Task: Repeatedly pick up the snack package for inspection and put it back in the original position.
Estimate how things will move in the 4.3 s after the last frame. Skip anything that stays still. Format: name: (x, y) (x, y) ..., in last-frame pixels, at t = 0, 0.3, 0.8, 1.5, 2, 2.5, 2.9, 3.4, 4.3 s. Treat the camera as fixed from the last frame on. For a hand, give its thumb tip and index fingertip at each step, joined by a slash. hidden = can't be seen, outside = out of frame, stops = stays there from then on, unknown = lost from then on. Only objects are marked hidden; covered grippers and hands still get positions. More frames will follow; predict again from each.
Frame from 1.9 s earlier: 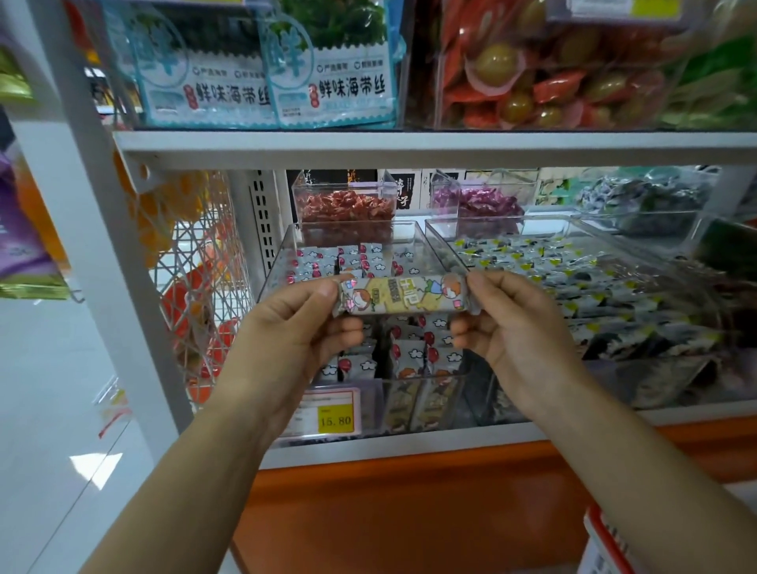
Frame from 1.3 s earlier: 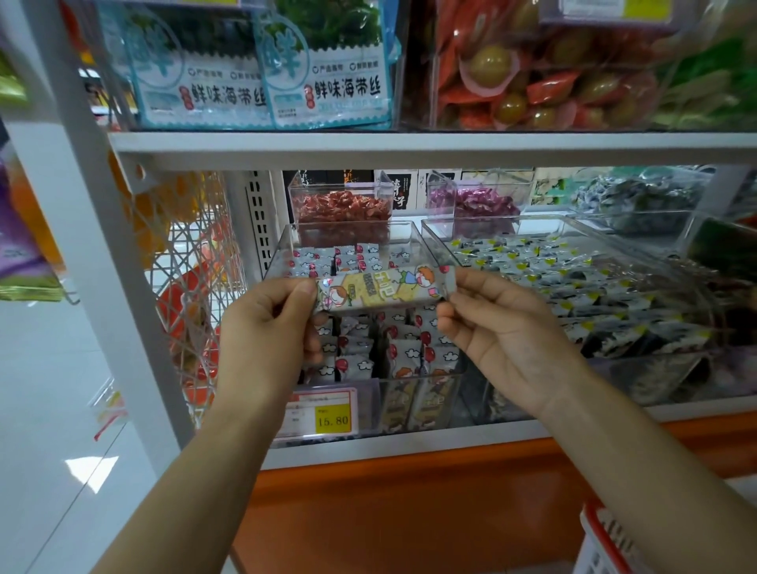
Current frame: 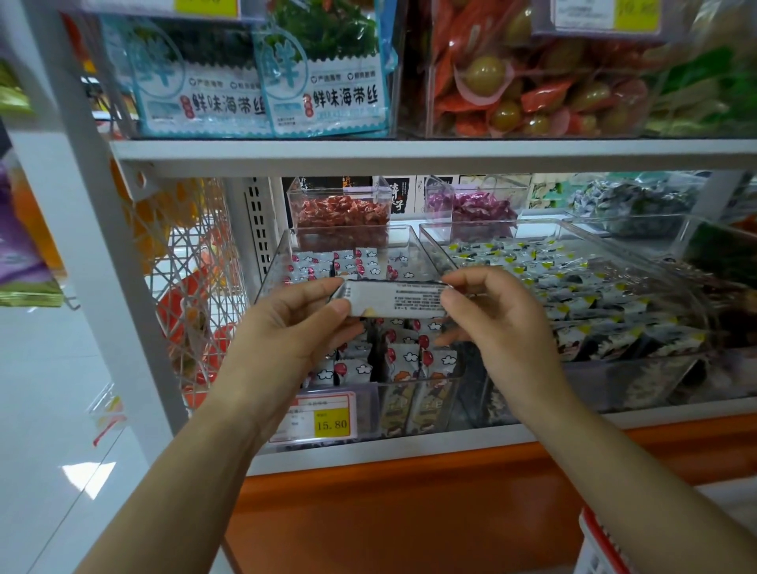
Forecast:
cartoon-printed snack bar packet: (393, 299) (396, 302) (385, 299) (382, 304) (391, 302) (390, 319) (389, 324) (403, 327) (414, 272)
left hand: (345, 305)/(351, 282) (338, 303)/(351, 291) (327, 302)/(335, 290) (322, 303)/(333, 294) (346, 302)/(339, 289) (368, 322)/(376, 297) (366, 322)/(371, 302) (393, 339)/(386, 306) (342, 259)/(348, 299)
right hand: (442, 293)/(438, 281) (444, 293)/(439, 281) (439, 299)/(434, 279) (436, 304)/(435, 284) (438, 308)/(441, 276) (431, 303)/(425, 303) (423, 313)/(420, 317) (437, 295)/(439, 315) (439, 272)/(440, 259)

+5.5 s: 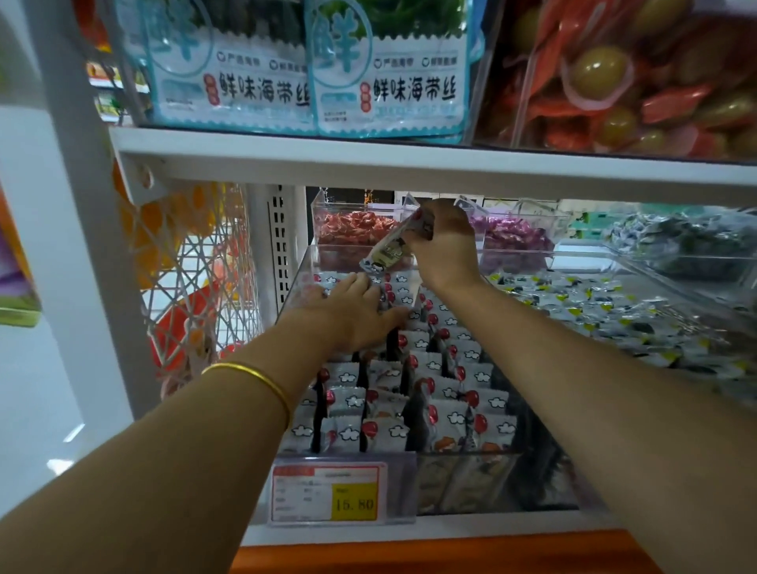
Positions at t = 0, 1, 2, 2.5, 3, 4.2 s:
cartoon-printed snack bar packet: (396, 243) (369, 293) hidden hidden hidden hidden
cartoon-printed snack bar packet: hidden hidden (426, 303) (444, 351) (438, 339) (495, 377)
left hand: (408, 307)/(380, 285) (390, 322)/(366, 301) (382, 301)/(374, 295) (374, 323)/(403, 339) (354, 330)/(372, 327) (478, 378)/(520, 320)
right hand: (410, 225)/(414, 216) (370, 275)/(357, 284) (479, 277)/(483, 284) (535, 338)/(520, 347) (534, 361)/(515, 332) (527, 330)/(516, 367)

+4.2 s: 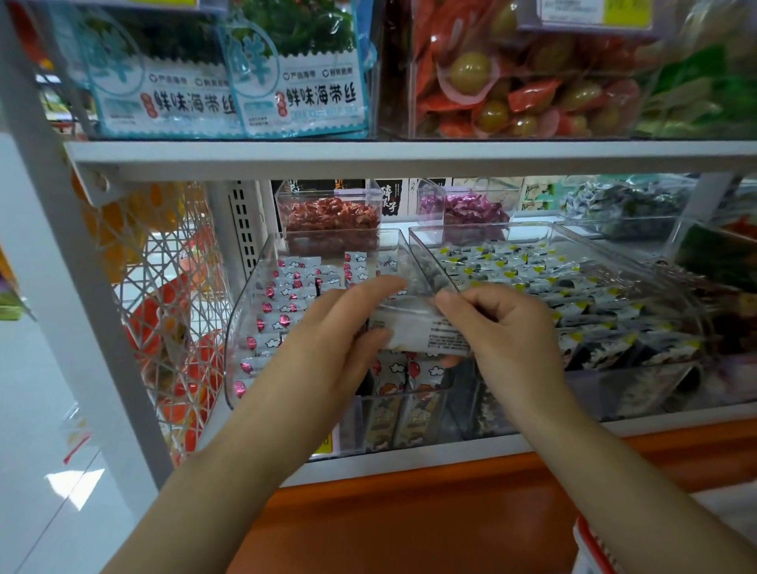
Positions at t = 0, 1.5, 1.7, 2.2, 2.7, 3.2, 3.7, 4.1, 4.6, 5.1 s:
cartoon-printed snack bar packet: (416, 328) (331, 249) (331, 266) (357, 263) (357, 263) hidden hidden hidden hidden hidden
cartoon-printed snack bar packet: (386, 396) (386, 396) (386, 396) (386, 396) (387, 403) (414, 307) (398, 310) (409, 308) (400, 308) (391, 299)
left hand: (391, 325)/(419, 278) (355, 329)/(355, 297) (348, 326)/(350, 294) (347, 338)/(348, 300) (350, 359)/(353, 317) (356, 312)/(372, 307) (327, 304)/(345, 318) (360, 323)/(360, 278) (338, 305)/(347, 290) (321, 301)/(321, 307)
right hand: (441, 289)/(439, 320) (328, 241)/(330, 230) (333, 250)/(328, 246) (395, 300)/(379, 297) (369, 355)/(377, 352) (482, 273)/(477, 287) (462, 287)/(450, 293) (468, 288)/(477, 303) (457, 299)/(450, 302) (468, 293)/(452, 299)

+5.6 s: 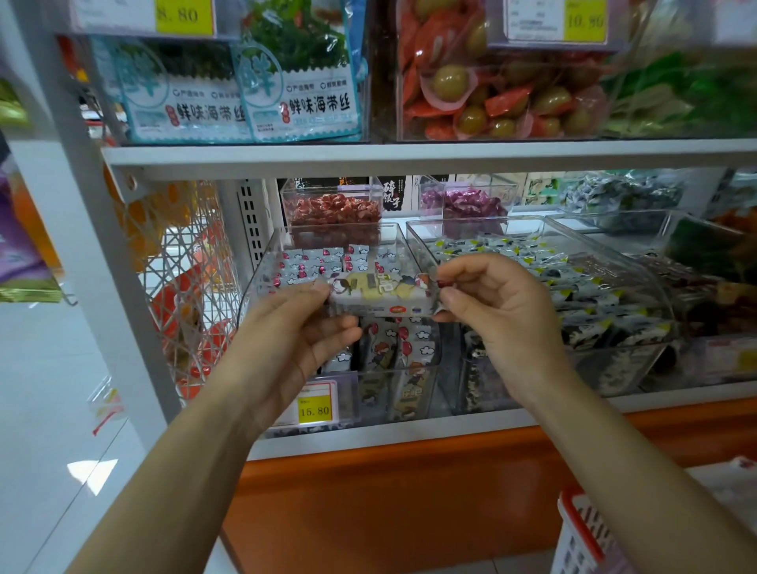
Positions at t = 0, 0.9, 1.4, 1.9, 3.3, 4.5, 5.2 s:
cartoon-printed snack bar packet: (381, 293) (402, 323) (385, 290) (372, 357) hidden hidden hidden
left hand: (332, 286)/(342, 292) (387, 325)/(381, 264) (347, 286)/(369, 281) (336, 335)/(343, 303) (327, 305)/(331, 275) (347, 294)/(351, 270) (336, 289)/(340, 282)
right hand: (439, 296)/(436, 275) (418, 290)/(418, 307) (416, 300)/(425, 269) (346, 343)/(357, 306) (416, 246)/(418, 250) (442, 274)/(439, 278) (443, 273)/(443, 282)

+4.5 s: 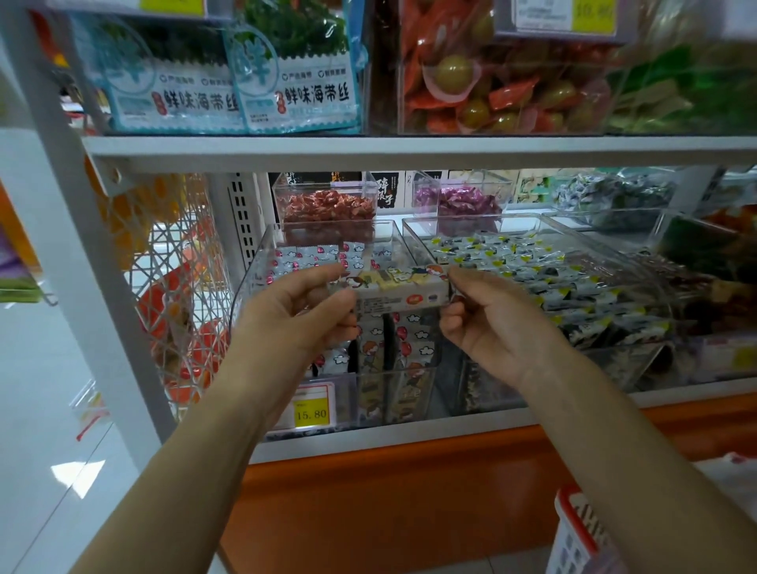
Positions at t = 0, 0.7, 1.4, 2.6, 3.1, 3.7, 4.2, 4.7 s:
cartoon-printed snack bar packet: (396, 290) (391, 284) (371, 288) (398, 303) (392, 290) (428, 283) (425, 286) (382, 315)
left hand: (346, 293)/(349, 268) (333, 288)/(338, 281) (317, 273)/(337, 279) (373, 303)/(371, 246) (352, 284)/(358, 262) (376, 337)/(367, 314) (377, 341)/(364, 335) (362, 350)/(354, 349)
right hand: (442, 272)/(439, 276) (444, 272)/(444, 281) (426, 291)/(425, 282) (417, 276)/(419, 270) (415, 293)/(418, 264) (442, 262)/(462, 252) (439, 265)/(456, 252) (363, 306)/(378, 270)

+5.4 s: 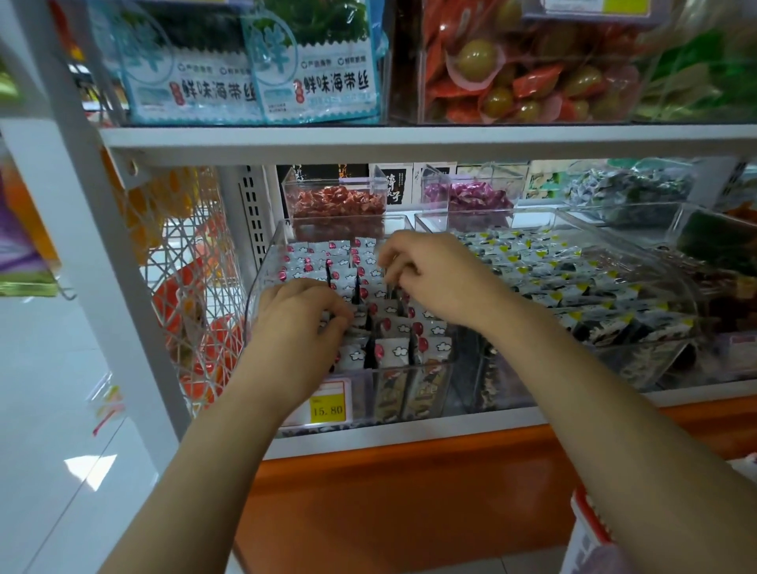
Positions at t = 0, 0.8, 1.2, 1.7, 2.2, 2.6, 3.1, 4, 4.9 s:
cartoon-printed snack bar packet: hidden (404, 284) (416, 280) (402, 280) (398, 291) (421, 298) (407, 271) (424, 274) hidden
left hand: (338, 310)/(350, 311) (337, 290)/(347, 278) (357, 281)/(376, 289) (340, 278)/(345, 275) (355, 274)/(360, 273) (392, 295)/(392, 246) (353, 259)/(356, 239) (396, 341)/(392, 329) (354, 317)/(364, 318)
right hand: (401, 267)/(376, 263) (422, 242)/(422, 250) (465, 250)/(460, 254) (457, 260)/(455, 260) (430, 270)/(432, 274) (446, 257)/(447, 290) (430, 279)/(431, 242) (419, 261)/(436, 239) (412, 286)/(386, 283)

